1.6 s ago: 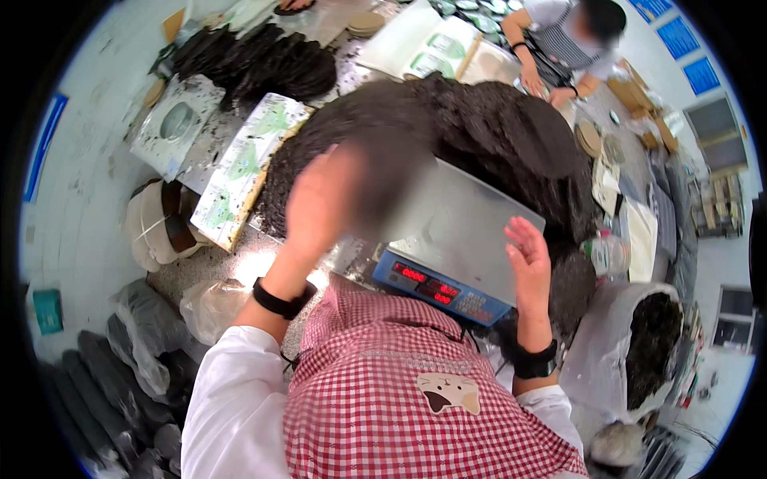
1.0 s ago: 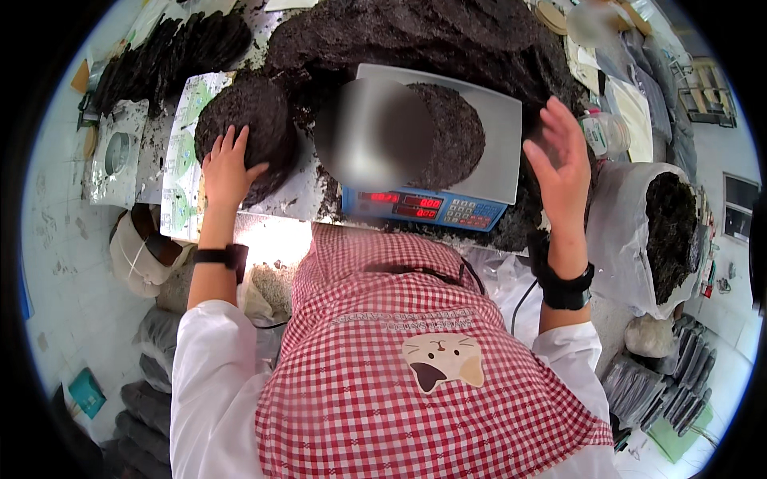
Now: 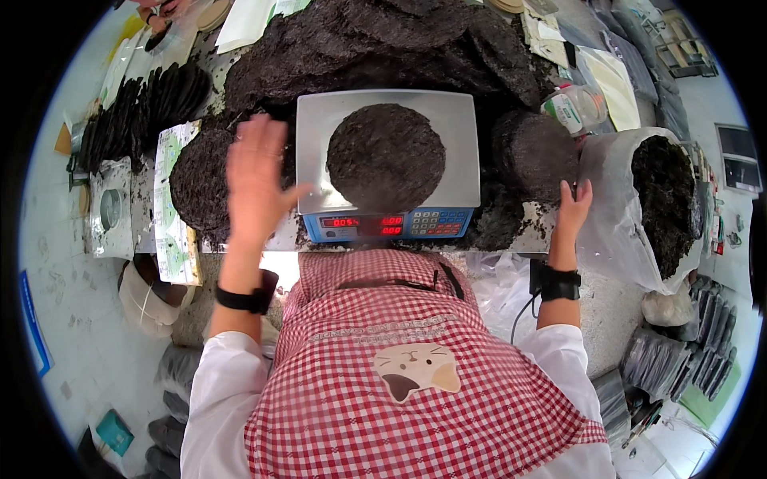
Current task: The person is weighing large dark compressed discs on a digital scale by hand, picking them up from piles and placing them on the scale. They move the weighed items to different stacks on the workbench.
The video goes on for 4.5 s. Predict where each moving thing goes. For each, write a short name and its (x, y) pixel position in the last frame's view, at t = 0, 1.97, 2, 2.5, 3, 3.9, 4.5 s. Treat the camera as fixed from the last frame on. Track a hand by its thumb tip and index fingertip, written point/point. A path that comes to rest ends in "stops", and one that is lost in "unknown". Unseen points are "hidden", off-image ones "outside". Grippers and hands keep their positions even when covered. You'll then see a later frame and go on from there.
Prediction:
dark compressed disc: (386, 158) (389, 182) (398, 175) (545, 149) stops
dark compressed disc: hidden (213, 172) (213, 172) (207, 176) (311, 130) (415, 155) (429, 150)
ragged dark compressed disc: (497, 222) (497, 222) (497, 222) (497, 222) (497, 222) (497, 222) (472, 203)
left hand: (304, 186)/(279, 127) (231, 205)/(217, 171) (230, 205)/(217, 171) (216, 209)/(215, 180) (249, 163)/(255, 152) (234, 198)/(225, 165) (387, 172)/(390, 144)
right hand: (560, 180)/(582, 178) (444, 210)/(428, 187) (455, 202)/(447, 180) (560, 174)/(585, 166) (416, 156)/(427, 115) (515, 209)/(534, 178) (476, 218)/(500, 204)

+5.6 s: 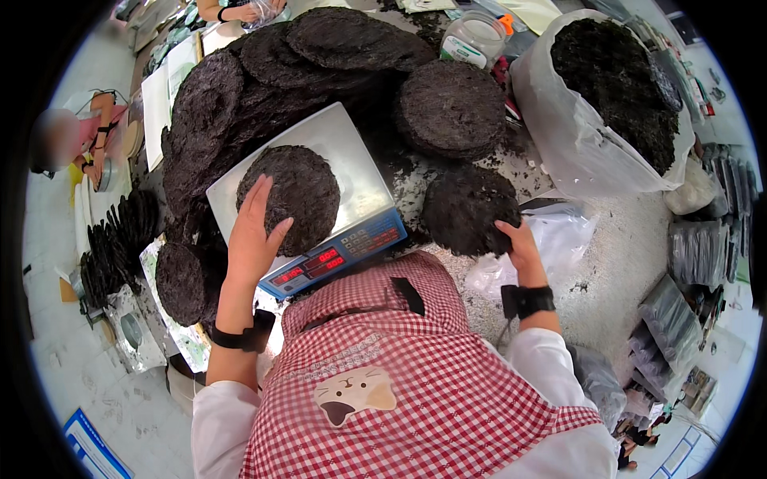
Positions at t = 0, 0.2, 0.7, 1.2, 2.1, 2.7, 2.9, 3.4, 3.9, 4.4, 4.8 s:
dark compressed disc: (288, 199) (288, 199) (288, 199) (288, 199) (296, 195) (233, 78) (233, 78) hidden hidden hidden hidden
ragged dark compressed disc: (470, 211) (444, 209) (454, 161) (445, 204) hidden hidden hidden (426, 208) stops
dark compressed disc: (181, 283) (181, 283) (181, 283) (181, 283) (181, 283) (168, 283) (189, 243) (266, 216) (303, 212) (458, 97) (447, 101)
dark compressed disc: hidden hidden hidden hidden hidden hidden (173, 293) (173, 293) (146, 267) (296, 194) (293, 198)
torn dark disc fragment: hidden hidden (216, 227) (197, 217) hidden hidden hidden hidden hidden hidden hidden
left hand: (287, 221)/(271, 179) (331, 193)/(329, 159) (197, 195)/(204, 189) (208, 209)/(186, 198) (231, 280)/(199, 250) (188, 302)/(178, 283) (210, 279)/(199, 256) (213, 291)/(188, 269) (160, 301)/(150, 289) (311, 256)/(300, 208) (210, 294)/(188, 276)
right hand: (495, 221)/(496, 207) (481, 219)/(479, 192) (496, 178)/(494, 150) (462, 200)/(465, 196) (344, 180)/(336, 160) (341, 104)/(341, 91) (357, 143)/(353, 128) (339, 148)/(326, 109) (355, 234)/(328, 214) (504, 108)/(515, 104) (389, 130)/(408, 73)

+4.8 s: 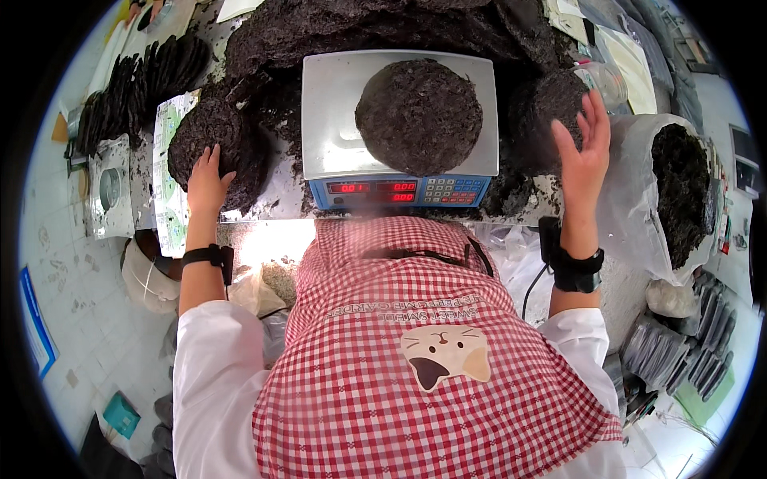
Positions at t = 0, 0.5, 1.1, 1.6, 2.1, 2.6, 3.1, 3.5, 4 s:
ragged dark compressed disc: (509, 192) (509, 192) (500, 179) (516, 173) stops
dark compressed disc: (418, 116) (378, 157) (394, 117) (399, 118) (399, 118) (399, 118) (400, 119) (397, 120) (467, 43)
left hand: (230, 174)/(214, 143) (228, 150)/(212, 121) (376, 165)/(394, 125) (380, 164)/(392, 121) (330, 170)/(325, 118) (290, 222)/(270, 188) (370, 166)/(373, 113) (375, 182)/(389, 132) (237, 183)/(209, 148)
right hand: (554, 121)/(590, 94) (425, 181)/(412, 159) (501, 200)/(525, 201) (527, 191)/(529, 188) (487, 123)/(495, 100) (476, 119)/(477, 112) (446, 100)/(449, 80) (451, 131)/(453, 123) (524, 70)/(516, 48)

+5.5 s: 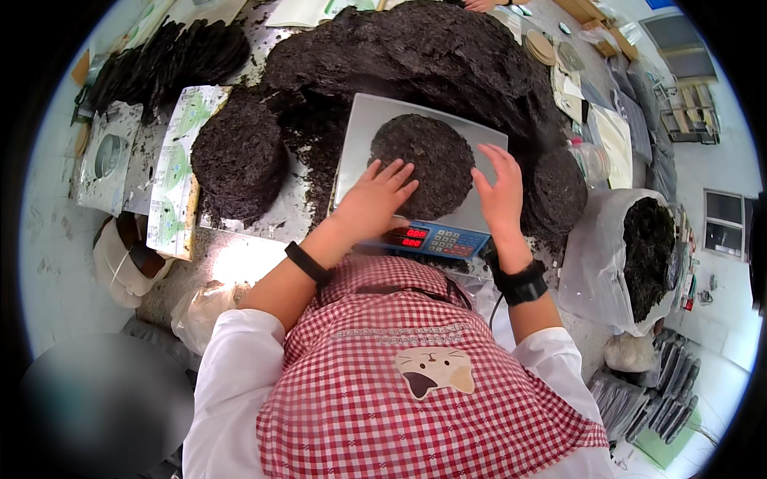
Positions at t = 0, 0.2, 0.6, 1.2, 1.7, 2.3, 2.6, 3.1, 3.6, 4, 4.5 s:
ragged dark compressed disc: (510, 239) (510, 239) (510, 239) (510, 239) (510, 239) (510, 239) (496, 234) (551, 245) (527, 248) (497, 233) hidden
dark compressed disc: (422, 165) (417, 167) (417, 167) (417, 167) (410, 180) (428, 174) (428, 174) (428, 174) (428, 174) (428, 174) (408, 180)
left hand: (398, 222)/(414, 180) (397, 225)/(414, 181) (396, 224)/(414, 182) (275, 146)/(255, 108) (254, 168)/(250, 143) (294, 173)/(304, 135) (366, 190)/(395, 155) (484, 208)/(481, 182) (390, 145)/(374, 108) (383, 206)/(401, 165) (369, 218)/(383, 169)
right hand: (471, 169)/(474, 146) (431, 161)/(426, 145) (427, 147)/(426, 142) (621, 165)/(623, 159) (421, 228)/(417, 204) (502, 247)/(520, 251) (497, 240)/(505, 243) (551, 248)/(556, 233) (538, 257)/(540, 250) (501, 237)/(515, 234) (445, 188)/(443, 178)

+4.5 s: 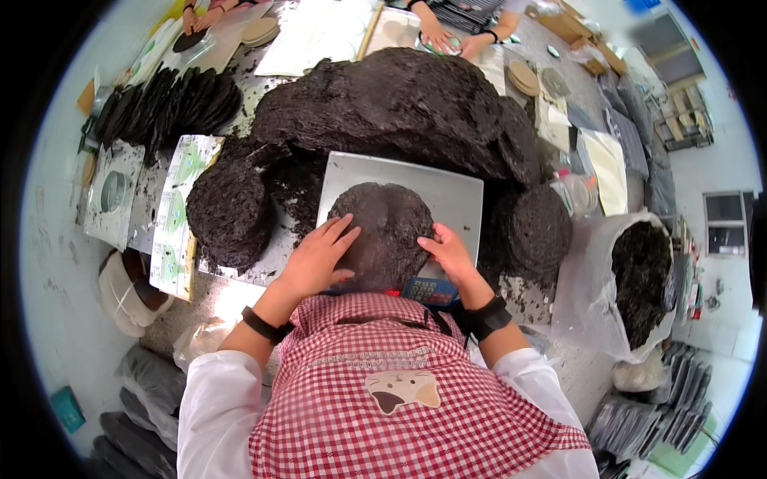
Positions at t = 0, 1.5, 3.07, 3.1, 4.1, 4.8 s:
dark compressed disc: (380, 236) (408, 89) hidden hidden hidden hidden
dark compressed disc: hidden (223, 211) (198, 170) (206, 180) (224, 209) (224, 209)
left hand: (347, 272)/(357, 226) (317, 216)/(323, 175) (192, 228)/(185, 200) (198, 229)/(196, 203) (323, 181)/(319, 168) (421, 201)/(419, 172)
right hand: (421, 239)/(420, 229) (469, 254)/(473, 229) (466, 242)/(486, 224) (466, 243)/(485, 224) (477, 289)/(490, 259) (469, 282)/(475, 258)

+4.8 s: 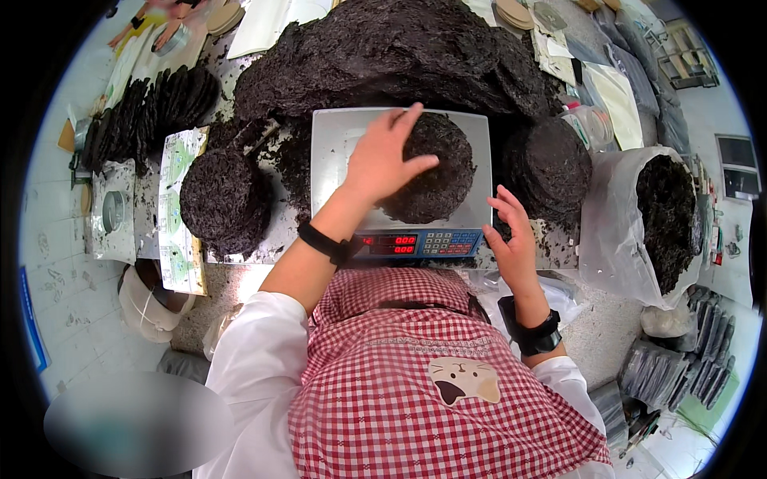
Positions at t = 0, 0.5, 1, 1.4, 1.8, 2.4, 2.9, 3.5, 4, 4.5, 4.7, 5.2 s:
dark compressed disc: (422, 169) (422, 169) (419, 168) (418, 168) (429, 128) (414, 28) (394, 21) hidden hidden hidden hidden hidden
dark compressed disc: (221, 195) (221, 195) (221, 195) (221, 195) (221, 195) (221, 195) (286, 174) (383, 173) (390, 179) (571, 150) (556, 166) (556, 166)
dark compressed disc: hidden hidden hidden hidden hidden hidden (214, 195) (214, 195) (216, 188) (242, 140) (218, 158) (414, 170)
left hand: (420, 145)/(413, 114) (299, 137)/(287, 114) (423, 175)/(414, 129) (384, 167)/(386, 150) (261, 180)/(235, 146) (244, 220)/(227, 192) (260, 220)/(270, 189) (248, 215)/(221, 184) (236, 207)/(225, 188) (218, 205)/(218, 157) (191, 211)/(189, 172) (315, 156)/(280, 131)
right hand: (487, 228)/(491, 200) (503, 194)/(513, 169) (456, 179)/(458, 170) (458, 181)/(456, 168) (488, 137)/(479, 114) (474, 21)/(477, 19) (398, 170)/(411, 111) (492, 172)/(518, 127) (413, 226)/(401, 189) (589, 178)/(596, 173) (584, 189)/(606, 190) (513, 188)/(538, 159)

